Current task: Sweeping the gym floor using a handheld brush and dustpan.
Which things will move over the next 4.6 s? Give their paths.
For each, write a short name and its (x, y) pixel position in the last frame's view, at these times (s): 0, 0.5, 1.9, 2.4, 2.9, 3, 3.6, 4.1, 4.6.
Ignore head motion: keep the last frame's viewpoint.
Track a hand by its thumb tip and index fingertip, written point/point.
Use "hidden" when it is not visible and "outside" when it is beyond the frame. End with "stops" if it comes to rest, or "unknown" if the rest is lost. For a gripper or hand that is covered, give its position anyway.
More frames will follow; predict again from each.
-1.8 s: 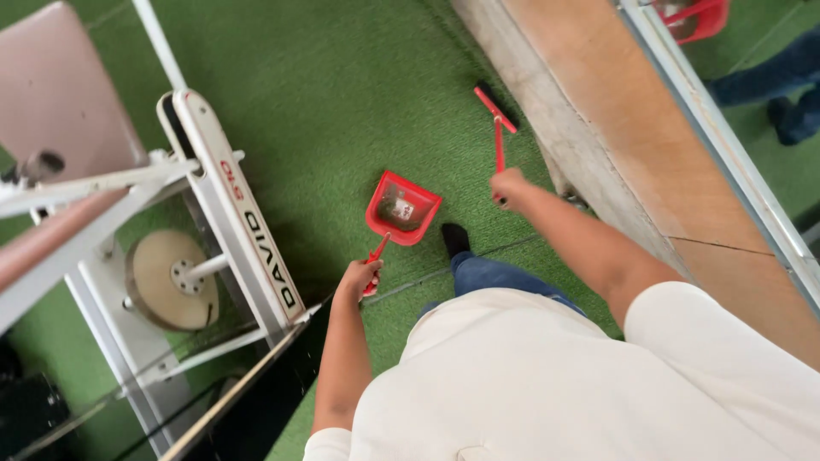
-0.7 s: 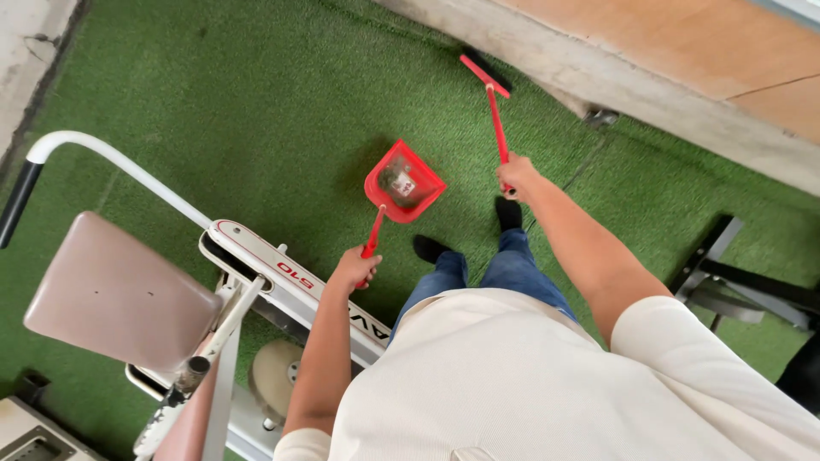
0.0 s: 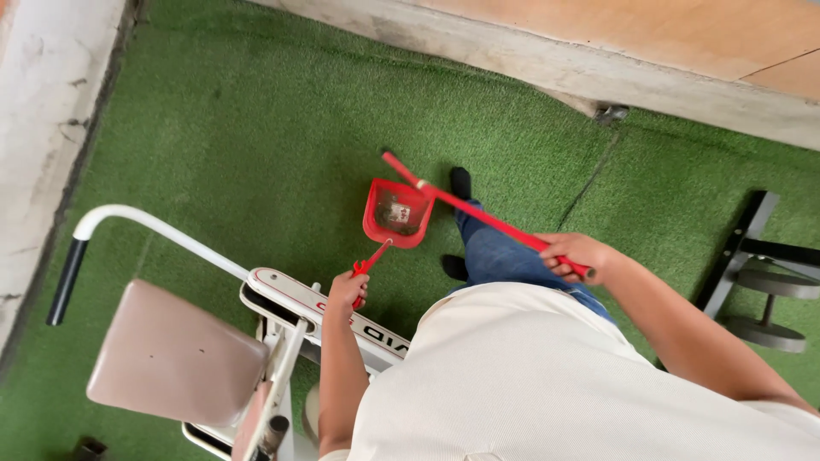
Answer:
red long-handled dustpan: (397, 215) (365, 133) (307, 40) (292, 61) (257, 67) (244, 67) (151, 41) (135, 32) (101, 14)
red broom with black bristles: (436, 193) (600, 142) (413, 80) (364, 126) (305, 101) (338, 118) (243, 101) (186, 44) (276, 71)
left hand: (368, 277)/(364, 279) (316, 199)/(313, 200) (252, 54)/(243, 56) (255, 73)/(249, 73) (192, 81)/(187, 83) (168, 73)/(166, 77) (98, 46)/(86, 48) (73, 30)/(65, 33) (43, 31)/(37, 33)
right hand: (544, 256)/(534, 237) (604, 150)/(595, 145) (393, 169)/(395, 163) (322, 155)/(328, 160) (316, 189)/(320, 186) (343, 192)/(341, 191) (217, 132)/(217, 134) (199, 123)/(201, 122) (251, 87)/(251, 92)

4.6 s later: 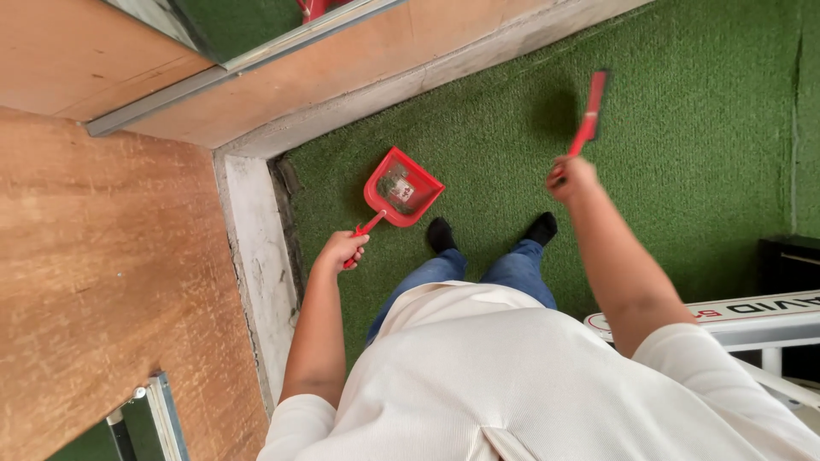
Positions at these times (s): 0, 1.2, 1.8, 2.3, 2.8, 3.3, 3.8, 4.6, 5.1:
red long-handled dustpan: (401, 190) (349, 203) (283, 220) (274, 223) (267, 224) (274, 229) (357, 217) (426, 236) (475, 218)
red broom with black bristles: (587, 125) (692, 99) (331, 215) (415, 199) (347, 241) (318, 218) (534, 271) (458, 248) (562, 266)
left hand: (368, 237)/(364, 243) (306, 256)/(304, 263) (248, 254)/(242, 260) (226, 261)/(222, 265) (229, 264)/(226, 266) (238, 252)/(227, 255) (311, 241)/(302, 242) (405, 241)/(396, 244) (433, 238)/(424, 242)
right hand: (556, 159)/(563, 162) (684, 121)/(679, 104) (351, 281)/(355, 274) (443, 268)/(444, 261) (346, 294)/(347, 295) (391, 295)/(387, 293) (557, 308)/(560, 318) (482, 299)/(486, 297) (532, 303)/(534, 308)

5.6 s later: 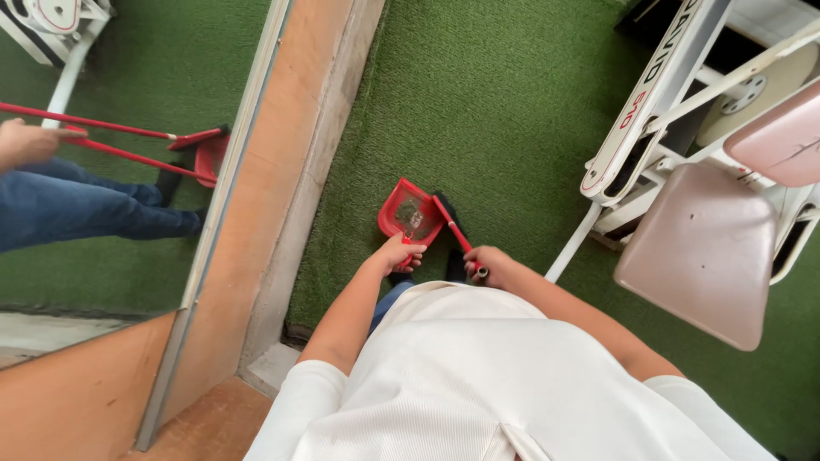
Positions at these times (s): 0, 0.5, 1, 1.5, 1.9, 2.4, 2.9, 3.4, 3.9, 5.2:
red long-handled dustpan: (410, 216) (407, 209) (415, 189) (430, 184) (429, 186) (419, 206) (372, 203) (390, 203) (417, 190) (444, 176)
red broom with black bristles: (455, 228) (453, 203) (460, 196) (488, 152) (473, 145) (434, 172) (397, 186) (410, 184) (423, 173) (482, 148)
left hand: (425, 247)/(421, 244) (401, 251)/(388, 215) (415, 254)/(401, 200) (433, 210)/(427, 208) (416, 192)/(409, 193) (396, 229)/(392, 229) (373, 236)/(367, 237) (374, 234)/(369, 234) (390, 223)/(385, 223) (416, 213)/(411, 211)
right hand: (465, 257)/(467, 257) (469, 211)/(468, 186) (456, 196)/(467, 187) (491, 130)/(499, 135) (481, 144)/(494, 145) (440, 212)/(470, 198) (425, 236)/(459, 218) (437, 247)/(472, 223) (448, 232)/(486, 212) (503, 210)/(541, 191)

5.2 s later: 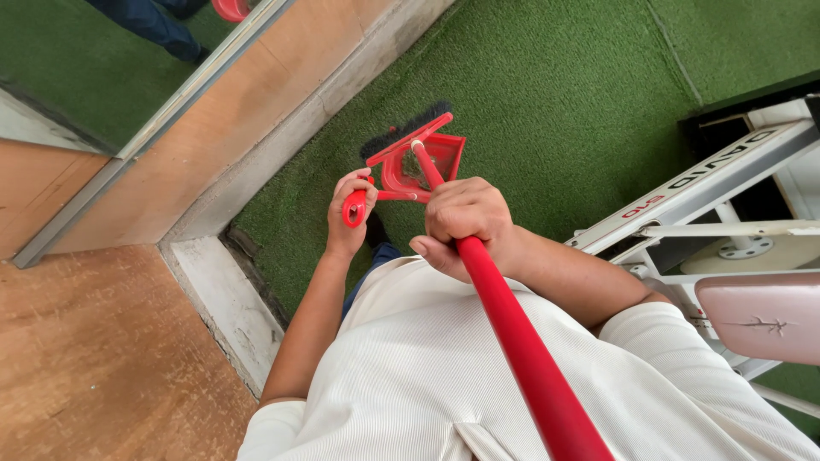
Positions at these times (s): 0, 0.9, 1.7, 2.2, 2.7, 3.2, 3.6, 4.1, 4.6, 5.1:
red long-handled dustpan: (420, 172) (464, 162) (453, 102) (451, 92) (449, 102) (447, 112) (426, 109) (414, 97) (418, 89) (423, 89)
red broom with black bristles: (428, 166) (537, 153) (520, 112) (472, 147) (522, 154) (589, 162) (510, 137) (472, 71) (639, 26) (464, 88)
left hand: (375, 191)/(371, 187) (424, 175)/(423, 171) (453, 125)/(454, 119) (422, 147)/(440, 132) (431, 121)/(431, 125) (395, 135)/(395, 144) (384, 133)/(382, 139) (378, 132)/(378, 137) (388, 142)/(391, 150) (417, 133)/(421, 139)
right hand: (415, 239)/(461, 242) (520, 146)/(532, 166) (508, 112)/(514, 107) (484, 188)/(476, 177) (488, 225)/(487, 223) (553, 228)/(559, 223) (458, 185)/(454, 185) (517, 167)/(519, 158) (643, 58)/(642, 63) (523, 115)/(518, 113)

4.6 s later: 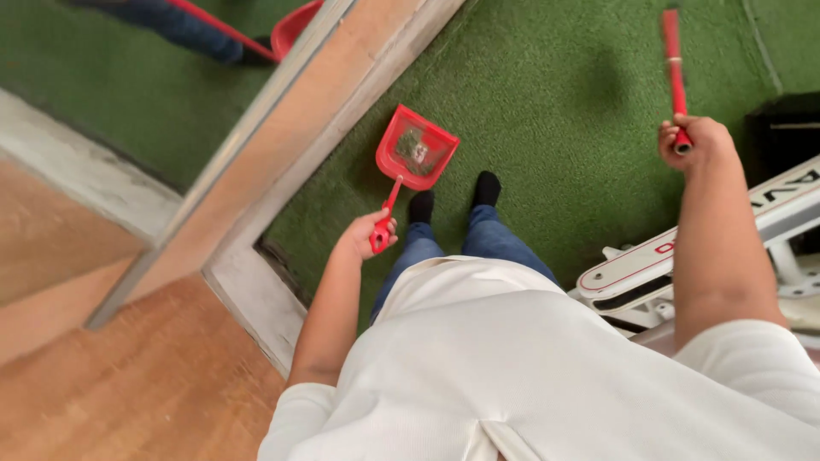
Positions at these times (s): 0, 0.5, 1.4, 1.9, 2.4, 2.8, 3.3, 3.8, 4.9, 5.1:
red long-handled dustpan: (416, 150) (422, 145) (389, 171) (373, 189) (336, 214) (329, 212) (359, 219) (360, 218) (375, 208) (386, 197)
red broom with black bristles: (675, 74) (463, 157) (490, 92) (453, 121) (432, 157) (375, 194) (522, 141) (398, 224) (417, 200) (472, 127)
left hand: (386, 209)/(389, 216) (417, 195)/(421, 200) (391, 221)/(395, 224) (369, 233)/(371, 239) (347, 251)/(350, 256) (345, 250)/(348, 252) (362, 252)/(361, 256) (370, 244)/(368, 245) (381, 231)/(378, 234) (388, 234)/(389, 243)
right hand: (675, 114)/(673, 119) (526, 190)/(521, 184) (498, 146)/(503, 147) (543, 133)/(539, 138) (439, 183)/(442, 182) (445, 200)/(441, 205) (515, 169)/(518, 170) (475, 253)/(476, 257) (492, 206)/(500, 210) (548, 146)/(553, 151)

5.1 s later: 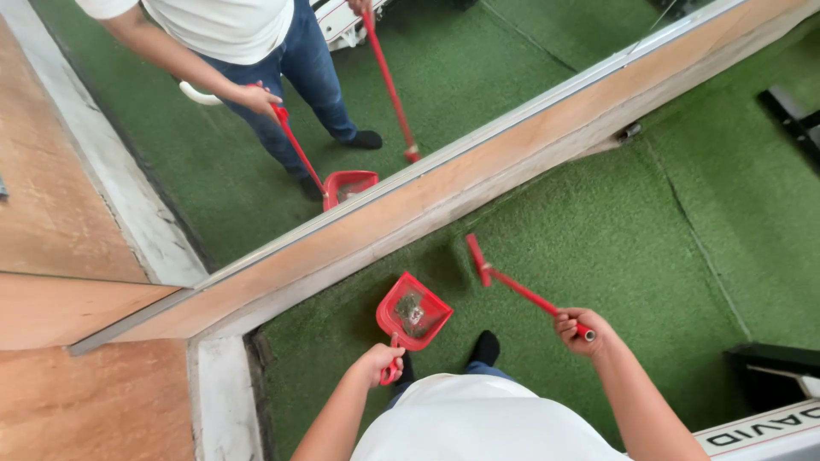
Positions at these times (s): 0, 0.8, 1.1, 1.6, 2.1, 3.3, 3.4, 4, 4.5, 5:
red long-handled dustpan: (413, 314) (457, 310) (451, 311) (453, 310) (449, 305) (397, 311) (394, 310) (435, 293) (512, 271) (551, 273)
red broom with black bristles: (500, 277) (484, 301) (490, 287) (622, 257) (489, 310) (421, 323) (413, 326) (500, 299) (611, 326) (701, 358)
left hand: (403, 348)/(401, 357) (458, 350)/(455, 355) (448, 347)/(448, 346) (456, 356)/(455, 365) (446, 347)/(444, 358) (410, 338)/(412, 340) (410, 341)/(411, 340) (430, 319)/(429, 323) (474, 303)/(468, 303) (521, 282)/(529, 283)
right hand: (559, 308)/(563, 313) (511, 325)/(520, 326) (575, 282)/(581, 284) (597, 273)/(604, 275) (532, 321)/(537, 322) (444, 339)/(447, 336) (442, 339)/(445, 335) (528, 356)/(528, 360) (613, 372)/(612, 374) (684, 359)/(694, 360)

